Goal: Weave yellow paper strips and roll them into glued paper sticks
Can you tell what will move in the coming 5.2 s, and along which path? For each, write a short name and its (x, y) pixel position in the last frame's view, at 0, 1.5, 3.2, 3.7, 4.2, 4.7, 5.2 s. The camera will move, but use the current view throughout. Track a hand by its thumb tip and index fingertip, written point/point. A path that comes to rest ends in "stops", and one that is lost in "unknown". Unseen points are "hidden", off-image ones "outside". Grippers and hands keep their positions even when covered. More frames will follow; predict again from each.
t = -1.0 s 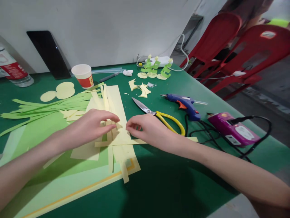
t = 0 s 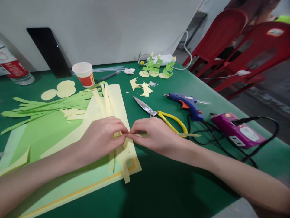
long pale yellow paper strip: (141, 134) (138, 128) (119, 109) (123, 125) (120, 128) (116, 105) (122, 125)
left hand: (125, 135)/(127, 138) (127, 133)/(125, 142) (101, 107)/(94, 109) (118, 124)/(118, 128) (124, 130)/(127, 133) (102, 108)/(100, 109) (125, 124)/(128, 112)
right hand: (128, 136)/(130, 139) (130, 132)/(128, 134) (159, 113)/(164, 118) (132, 123)/(129, 121) (129, 130)/(133, 139) (164, 105)/(164, 113) (146, 123)/(151, 132)

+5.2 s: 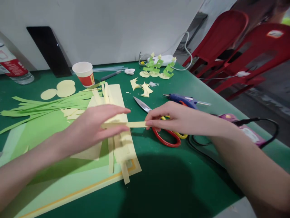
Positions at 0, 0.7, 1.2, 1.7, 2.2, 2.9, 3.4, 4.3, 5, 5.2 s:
long pale yellow paper strip: (122, 125) (116, 134) (120, 116) (131, 118) (133, 122) (135, 123) (132, 123) (140, 100) (134, 122) (134, 123)
left hand: (125, 125)/(128, 112) (132, 136)/(134, 130) (125, 113)/(128, 112) (135, 125)/(134, 121) (133, 126)/(132, 137) (135, 130)/(139, 136) (135, 132)/(133, 143) (79, 133)/(78, 136) (125, 131)/(132, 122) (128, 131)/(133, 123)
right hand: (146, 123)/(151, 133) (142, 111)/(140, 114) (127, 126)/(130, 127) (130, 123)/(133, 116) (130, 133)/(132, 124) (132, 128)/(132, 121) (132, 124)/(134, 125) (192, 65)/(197, 71) (136, 123)/(132, 143) (138, 127)/(139, 149)

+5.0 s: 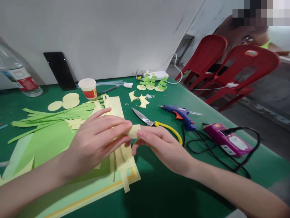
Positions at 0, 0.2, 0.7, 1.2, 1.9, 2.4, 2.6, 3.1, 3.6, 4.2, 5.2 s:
long pale yellow paper strip: (133, 131) (132, 132) (131, 136) (131, 143) (118, 130) (120, 141) (120, 145) (123, 143) (118, 139) (134, 147) (140, 142)
left hand: (126, 140)/(131, 132) (128, 139)/(132, 132) (128, 137)/(132, 136) (128, 143)/(132, 143) (121, 131)/(120, 140) (126, 141)/(127, 151) (131, 144)/(133, 148) (127, 143)/(129, 150) (123, 139)/(122, 146) (130, 150)/(125, 157) (127, 149)/(128, 146)
right hand: (134, 132)/(131, 149) (135, 136)/(137, 155) (134, 138)/(135, 133) (135, 140)/(133, 145) (153, 116)/(155, 120) (139, 135)/(136, 138) (138, 140)/(136, 145) (145, 135)/(149, 142) (164, 127)/(164, 129) (142, 145)/(141, 152) (153, 141)/(151, 147)

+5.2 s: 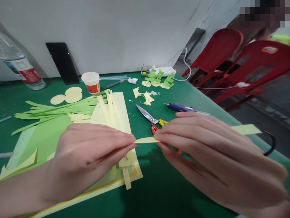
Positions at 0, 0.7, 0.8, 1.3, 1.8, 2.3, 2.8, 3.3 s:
long pale yellow paper strip: (147, 140) (135, 153) (133, 154) (133, 160) (138, 157) (132, 153) (123, 134) (128, 137)
left hand: (133, 147)/(134, 144) (135, 154)/(135, 160) (136, 154)/(135, 162) (135, 163)/(132, 173) (131, 153)/(129, 162) (119, 150)/(116, 155) (116, 135)/(113, 141) (132, 139)/(133, 145)
right hand: (162, 140)/(160, 146) (144, 151)/(143, 154) (142, 152)/(141, 155) (139, 160)/(139, 164) (135, 159)/(133, 158) (143, 164)/(145, 163) (163, 144)/(163, 148) (136, 136)/(138, 143)

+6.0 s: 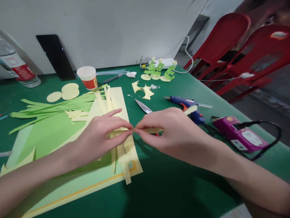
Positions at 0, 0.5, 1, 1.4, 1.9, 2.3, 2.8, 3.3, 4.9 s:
long pale yellow paper strip: (137, 129) (151, 132) (166, 125) (156, 131) (151, 132) (160, 121) (146, 132) (160, 117) (143, 116)
left hand: (131, 133)/(135, 133) (126, 128)/(130, 131) (109, 108)/(110, 109) (131, 134)/(135, 133) (127, 129)/(129, 130) (108, 104)/(109, 106) (127, 130)/(130, 130) (113, 111)/(113, 113) unknown
right hand: (140, 128)/(140, 137) (138, 128)/(142, 140) (153, 119)/(156, 132) (140, 128)/(140, 137) (138, 128)/(141, 138) (149, 118)/(151, 129) (134, 129)/(137, 139) (147, 115)/(147, 124) (156, 115)/(157, 121)

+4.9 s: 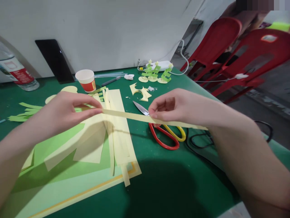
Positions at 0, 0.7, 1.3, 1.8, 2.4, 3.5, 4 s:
long pale yellow paper strip: (140, 118) (129, 128) (125, 137) (116, 134) (111, 134) (115, 140) (118, 135)
right hand: (153, 118)/(154, 123) (145, 129)/(148, 134) (144, 136)/(147, 140) (164, 134)/(175, 137) (143, 117)/(142, 120) (132, 140)/(129, 144) (147, 134)/(155, 139)

